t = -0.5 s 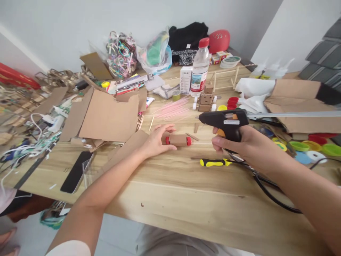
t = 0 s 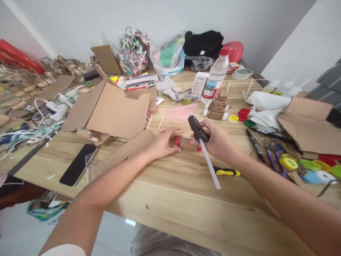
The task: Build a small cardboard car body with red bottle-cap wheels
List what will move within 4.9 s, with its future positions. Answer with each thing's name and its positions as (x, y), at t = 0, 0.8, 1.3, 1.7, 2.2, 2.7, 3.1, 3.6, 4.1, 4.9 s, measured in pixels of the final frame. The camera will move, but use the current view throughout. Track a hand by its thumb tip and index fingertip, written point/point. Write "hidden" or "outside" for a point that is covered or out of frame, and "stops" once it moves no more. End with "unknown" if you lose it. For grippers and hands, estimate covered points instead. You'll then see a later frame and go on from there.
black hot glue gun: (198, 129) (191, 138) (195, 138) (196, 140) (198, 139) (198, 140) (199, 140) (199, 139) (239, 132) (244, 144)
left hand: (179, 150)/(181, 130) (179, 146)/(181, 133) (181, 146)/(178, 142) (181, 148)/(180, 143) (182, 148)/(183, 147) (184, 148)/(185, 148) (183, 148)/(186, 146) (185, 149)/(188, 144) (188, 147)/(186, 140) (191, 148)/(190, 142)
right hand: (189, 142)/(195, 132) (189, 148)/(190, 141) (186, 147)/(192, 140) (188, 149)/(191, 141) (184, 148)/(188, 140) (184, 148)/(189, 140) (189, 149)/(193, 142) (186, 147)/(192, 138) (208, 138)/(224, 137) (227, 138)/(229, 155)

